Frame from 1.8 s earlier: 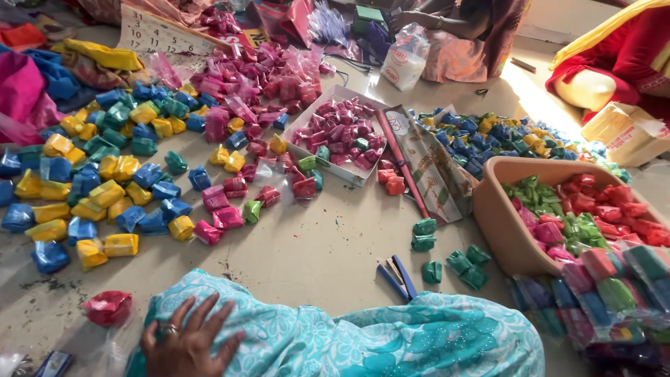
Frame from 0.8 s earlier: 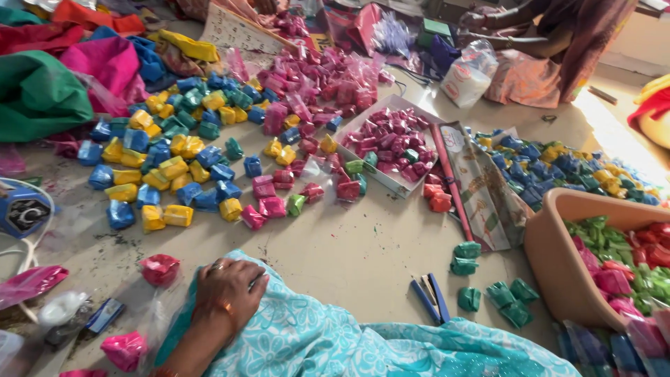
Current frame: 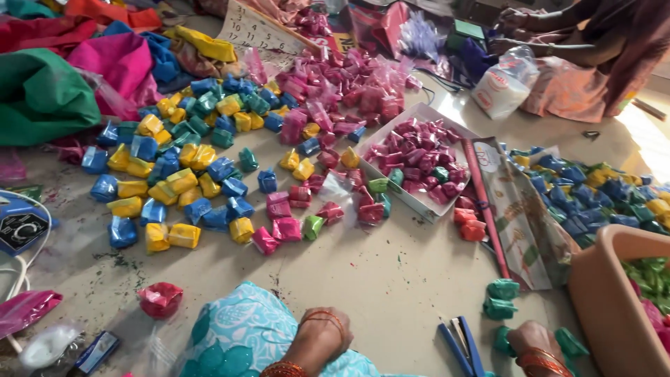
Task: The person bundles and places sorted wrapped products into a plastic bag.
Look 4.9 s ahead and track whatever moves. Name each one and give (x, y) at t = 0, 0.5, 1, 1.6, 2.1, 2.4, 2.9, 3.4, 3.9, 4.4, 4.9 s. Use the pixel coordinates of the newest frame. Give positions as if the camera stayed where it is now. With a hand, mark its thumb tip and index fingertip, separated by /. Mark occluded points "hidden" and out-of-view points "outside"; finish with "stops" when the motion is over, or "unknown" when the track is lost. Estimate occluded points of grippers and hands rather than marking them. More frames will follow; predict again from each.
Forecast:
teal wrapped packet: (506, 340) (387, 277) (391, 275) (380, 306) (381, 302) (385, 296) (380, 304) (371, 298) (398, 277) (408, 274) (408, 274)
light green wrapped packet: (312, 226) (312, 226) (312, 226) (312, 226) (312, 226) (312, 226) (312, 226) (312, 226) (314, 226) (323, 247) (344, 258)
left hand: (345, 334)/(336, 334) (394, 304)/(386, 275) (389, 298)/(382, 285) (366, 314)/(364, 305) (366, 308)/(365, 302) (370, 307)/(370, 299) (365, 309)/(365, 303) (361, 301)/(361, 296) (313, 236)/(305, 229) (303, 249)/(299, 238) (327, 260)/(325, 256)
right hand: (512, 331)/(516, 336) (404, 290)/(407, 286) (401, 294)/(401, 284) (396, 307)/(395, 303) (392, 308)/(392, 306) (394, 303)/(395, 296) (389, 310)/(390, 311) (385, 336)/(377, 298) (397, 295)/(406, 264) (387, 290)/(388, 273) (374, 300)/(373, 294)

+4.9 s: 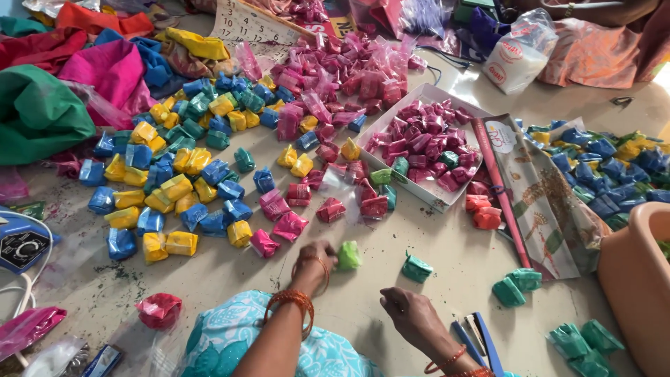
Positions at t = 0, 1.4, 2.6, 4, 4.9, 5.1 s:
teal wrapped packet: (417, 269) (417, 269) (417, 269) (417, 269) (407, 271) (392, 276)
light green wrapped packet: (349, 256) (398, 315) (393, 297) (389, 305) (382, 286) (373, 274)
left hand: (335, 257)/(333, 253) (378, 300)/(374, 298) (386, 300)/(381, 297) (382, 296)/(372, 293) (379, 285)/(369, 281) (370, 271)/(358, 267)
right hand: (383, 299)/(383, 292) (404, 305)/(405, 303) (405, 308)/(407, 304) (399, 300)/(405, 299) (408, 282)/(408, 273) (389, 291)/(389, 268)

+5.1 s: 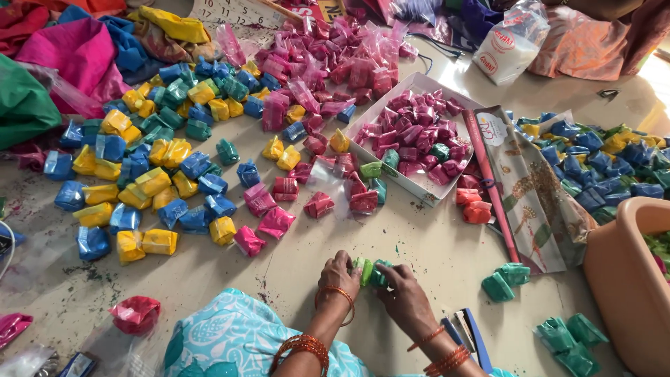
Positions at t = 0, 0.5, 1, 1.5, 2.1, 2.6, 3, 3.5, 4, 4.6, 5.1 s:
dark pink wrapped packet: (363, 202) (363, 202) (363, 202) (360, 197) (386, 316) (388, 318) (387, 319) (388, 318) (392, 329) (393, 338) (403, 332)
left hand: (359, 268)/(346, 263) (330, 221)/(318, 211) (314, 197)/(312, 184) (358, 176)/(349, 182) (370, 311)/(377, 301) (378, 318)/(375, 300) (377, 323)/(374, 305) (379, 306)/(380, 301) (381, 317)/(379, 311) (376, 324)/(375, 315) (393, 329)/(376, 316)
right hand: (378, 289)/(379, 265) (380, 288)/(381, 261) (373, 315)/(379, 310) (364, 327)/(363, 328) (416, 306)/(416, 307) (401, 316)/(402, 313) (399, 318)/(397, 316) (397, 318)/(401, 318) (400, 320)/(403, 322) (395, 331)/(402, 323) (414, 311)/(416, 314)

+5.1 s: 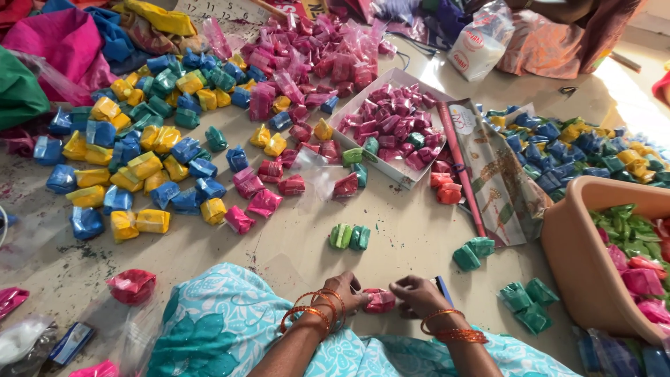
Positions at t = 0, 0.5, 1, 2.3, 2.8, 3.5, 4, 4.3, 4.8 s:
dark pink wrapped packet: (379, 301) (379, 303) (378, 276) (379, 271) (375, 283) (361, 278) (363, 275) (366, 277) (372, 280)
left hand: (371, 298)/(356, 289) (371, 299)/(360, 297) (372, 285)/(365, 283) (369, 271)/(360, 263) (370, 278)/(357, 264) (352, 263)/(341, 258) (349, 257)/(343, 254) (351, 257)/(350, 253) (373, 270)/(363, 268)
right hand: (390, 283)/(392, 288) (390, 285)/(395, 301) (396, 276)/(393, 271) (397, 276)/(402, 275) (398, 271)/(398, 273) (378, 281)/(375, 282) (385, 271)/(376, 269) (381, 272)/(375, 270) (379, 276)/(381, 275)

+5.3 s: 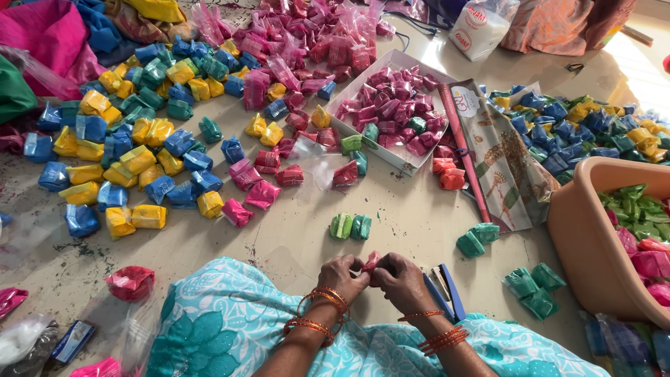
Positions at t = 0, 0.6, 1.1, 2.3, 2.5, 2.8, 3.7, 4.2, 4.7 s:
left hand: (366, 274)/(360, 269) (366, 268)/(363, 271) (365, 268)/(356, 268) (362, 275)/(353, 265) (360, 275)/(354, 265) (365, 273)/(363, 261) (357, 268)/(357, 244) (361, 274)/(358, 264) (367, 277)/(354, 261)
right hand: (376, 269)/(376, 270) (377, 266)/(375, 267) (378, 272)/(379, 270) (377, 279)/(376, 277) (375, 278)/(375, 277) (373, 262)/(378, 262) (385, 262)/(382, 254) (387, 275)/(384, 267) (385, 268)/(379, 269)

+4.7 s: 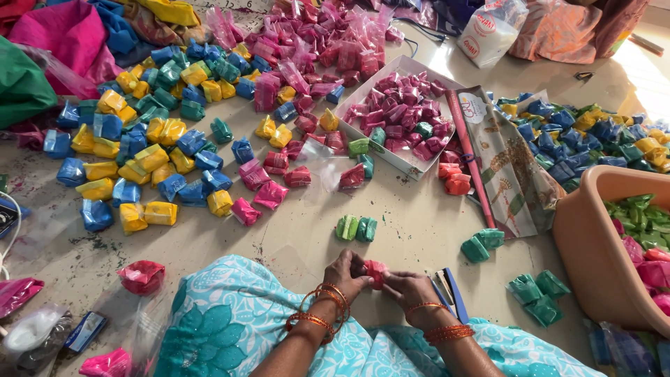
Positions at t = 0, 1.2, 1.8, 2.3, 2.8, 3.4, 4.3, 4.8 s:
dark pink wrapped packet: (374, 273) (373, 273) (371, 279) (372, 273) (375, 283) (374, 287) (377, 291) (375, 284)
left hand: (372, 279)/(359, 264) (369, 269)/(363, 270) (361, 277)/(356, 275) (362, 281)/(356, 272) (362, 283)/(359, 274) (363, 280)/(363, 272) (362, 284)/(363, 280) (376, 288)/(365, 278)
right hand: (390, 271)/(385, 272) (384, 272)/(382, 274) (381, 277)/(380, 279) (383, 278)/(384, 275) (386, 286)/(387, 286) (390, 295)/(388, 289) (388, 294)/(389, 293) (387, 278)/(388, 274)

